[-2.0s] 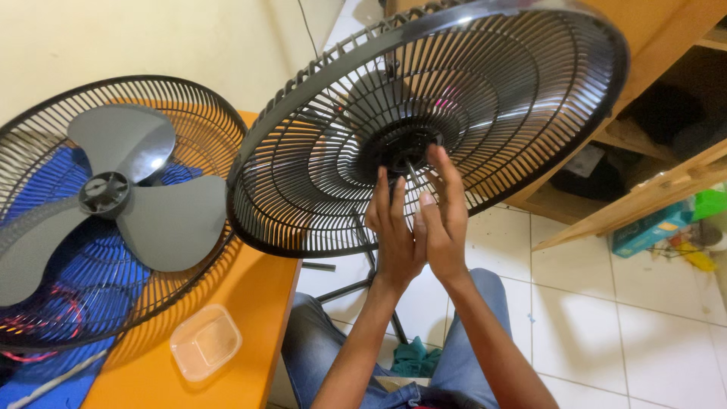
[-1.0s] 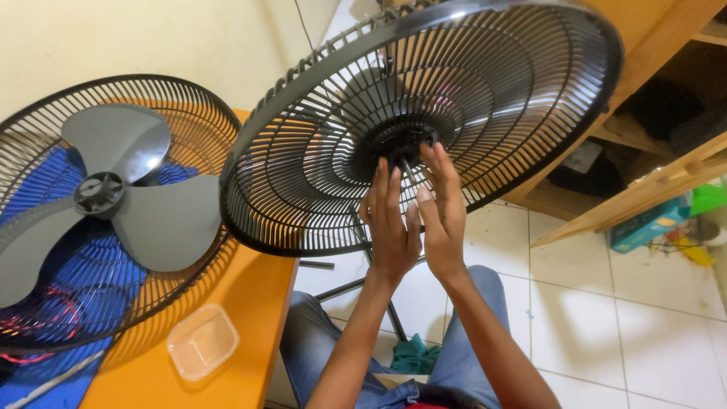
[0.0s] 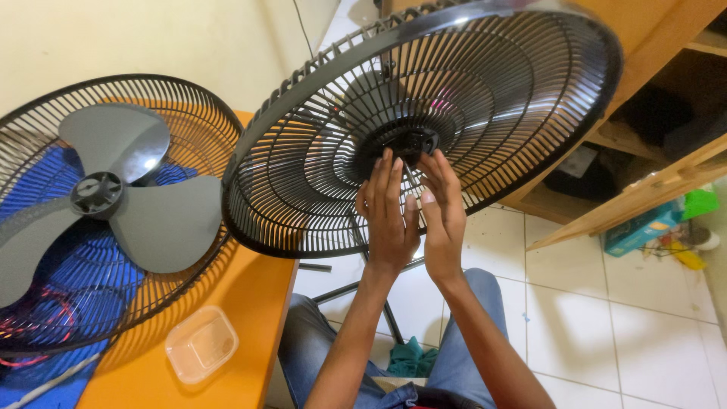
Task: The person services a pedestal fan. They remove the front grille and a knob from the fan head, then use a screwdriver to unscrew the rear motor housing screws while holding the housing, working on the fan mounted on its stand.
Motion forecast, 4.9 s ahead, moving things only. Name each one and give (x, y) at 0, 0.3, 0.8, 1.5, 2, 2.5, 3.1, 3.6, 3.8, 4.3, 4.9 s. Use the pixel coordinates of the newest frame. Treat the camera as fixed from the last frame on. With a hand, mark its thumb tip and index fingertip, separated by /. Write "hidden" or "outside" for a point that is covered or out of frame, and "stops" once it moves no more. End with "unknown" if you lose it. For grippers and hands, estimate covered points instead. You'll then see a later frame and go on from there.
black plastic locking ring nut: (403, 151) (404, 155) (404, 154) (404, 155) (403, 154) (405, 154) (406, 155) (405, 155) (404, 157) (404, 159) (404, 173)
left hand: (410, 197)/(397, 165) (410, 208)/(393, 177) (412, 211)/(395, 179) (411, 208)/(393, 179) (412, 208)/(397, 177) (409, 200)/(390, 170) (410, 203)/(391, 170) (398, 190)/(385, 158) (396, 176)/(383, 157) (393, 170)/(383, 159) (390, 188)/(383, 176)
right hand: (427, 192)/(439, 151) (431, 190)/(445, 148) (430, 190)/(440, 148) (436, 191)/(441, 150) (435, 187)/(434, 148) (432, 188)/(430, 151) (433, 190)/(437, 150) (413, 185)/(427, 150) (411, 179)/(422, 146) (408, 183)/(422, 146) (410, 188)/(422, 164)

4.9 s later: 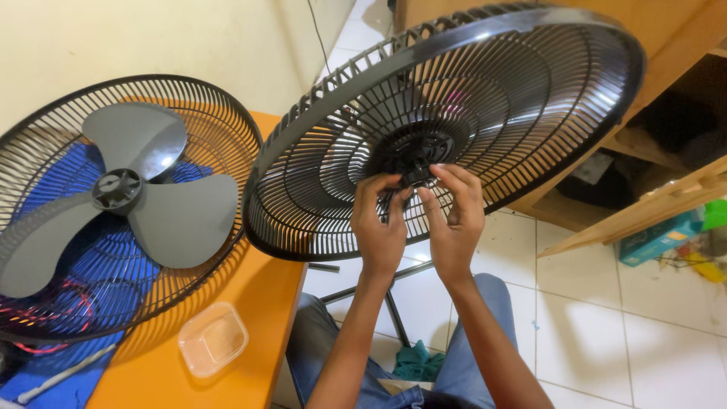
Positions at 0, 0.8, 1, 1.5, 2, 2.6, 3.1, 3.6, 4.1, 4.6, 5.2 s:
black plastic locking ring nut: (416, 175) (419, 195) (402, 204) (343, 228) (278, 267) (187, 362) outside outside outside outside outside
left hand: (402, 190)/(395, 178) (406, 210)/(395, 196) (392, 217)/(380, 204) (333, 236)/(322, 223) (271, 277)/(255, 259) (182, 377)/(166, 361) outside outside outside outside outside
right hand: (422, 191)/(435, 167) (427, 213)/(443, 187) (417, 221)/(428, 193) (358, 248)/(370, 214) (303, 282)/(310, 240) (240, 358)/(223, 315) outside/(177, 401) outside outside outside outside

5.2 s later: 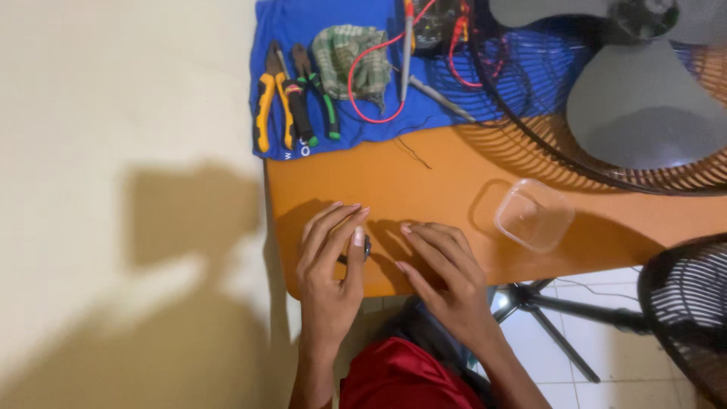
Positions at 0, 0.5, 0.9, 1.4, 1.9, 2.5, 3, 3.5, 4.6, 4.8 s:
black rear fan grille: (689, 318) (689, 318) (689, 318) (689, 318) (689, 318) outside outside outside outside outside
left hand: (358, 233)/(363, 212) (445, 239)/(459, 223) (556, 283)/(583, 276) outside outside (604, 205)/(576, 166) (591, 199)/(559, 167) (585, 203)/(575, 168) (507, 165)/(496, 176) (471, 161)/(477, 151)
right hand: (402, 265)/(407, 225) (472, 282)/(492, 257) (558, 324)/(598, 312) outside outside outside outside outside outside outside

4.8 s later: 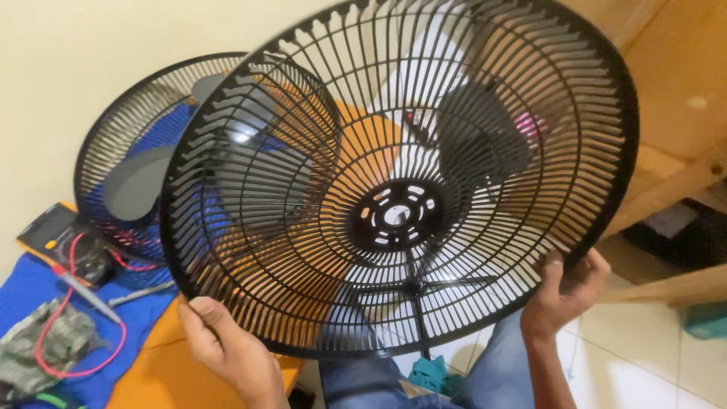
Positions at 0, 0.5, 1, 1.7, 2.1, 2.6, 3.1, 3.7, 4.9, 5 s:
black rear fan grille: (399, 184) (320, 188) (269, 177) (250, 187) (247, 183) (219, 142) stops
left hand: (200, 303)/(212, 285) (125, 365)/(137, 337) (92, 373)/(92, 347) (93, 328)/(68, 308) (114, 315)/(81, 308) (116, 255)/(61, 230) (110, 238)/(80, 236) (135, 227)/(87, 230) (182, 226)/(159, 209) (189, 225)/(167, 206)
right hand: (557, 255)/(576, 250) (505, 232)/(521, 214) (476, 222)/(493, 201) (438, 214)/(460, 154) (423, 201)/(438, 141) (375, 151)/(387, 102) (349, 135)/(357, 92) (349, 135)/(361, 101) (350, 158)/(356, 114) (355, 161)/(361, 116)

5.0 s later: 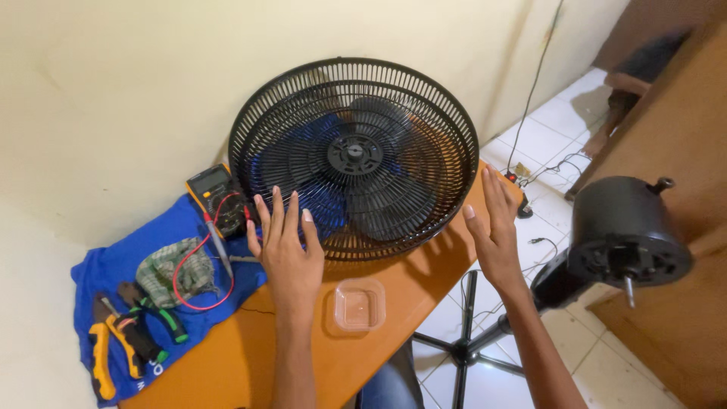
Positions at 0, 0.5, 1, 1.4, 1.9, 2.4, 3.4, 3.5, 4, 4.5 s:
left hand: (306, 216)/(295, 194) (388, 223)/(383, 195) (530, 242)/(532, 215) (647, 216)/(677, 228) (628, 205)/(653, 235) (626, 206)/(654, 239) (627, 220)/(662, 248) (627, 219)/(662, 248) (622, 217)/(662, 247) (617, 218)/(659, 245)
right hand: (466, 209)/(487, 170) (497, 260)/(523, 212) (602, 296)/(643, 287) (590, 285)/(606, 287) (587, 281)/(603, 295) (590, 278)/(597, 302) (593, 293)/(599, 324) (584, 295)/(602, 321) (595, 299)/(601, 320) (583, 305)/(602, 328)

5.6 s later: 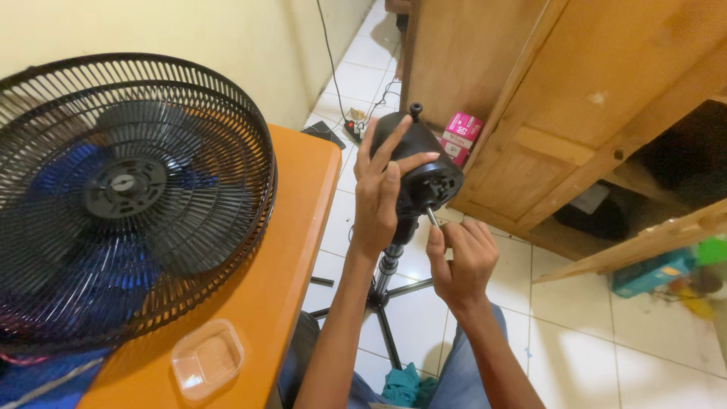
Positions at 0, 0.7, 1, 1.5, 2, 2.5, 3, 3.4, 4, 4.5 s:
black fan motor on pedestal stand: (417, 162) (411, 170) (421, 185) (419, 185) (418, 182) (420, 168) (417, 170) (423, 183) (420, 238) (419, 246)
left hand: (389, 165)/(430, 156) (389, 134)/(394, 108) (414, 127)/(415, 127) (411, 128)/(412, 127) (399, 130)/(406, 125) (380, 210)/(396, 200) (372, 210)/(416, 221) (370, 230)/(415, 247) (371, 262)/(409, 264) (385, 271)/(423, 283)
right hand: (434, 226)/(442, 242) (447, 153)/(424, 127) (462, 174)/(436, 143) (461, 176)/(435, 147) (475, 163)/(431, 146) (490, 148)/(440, 129) (492, 151)/(440, 133) (502, 163)/(445, 143) (501, 239)/(445, 209) (468, 305)/(445, 211)

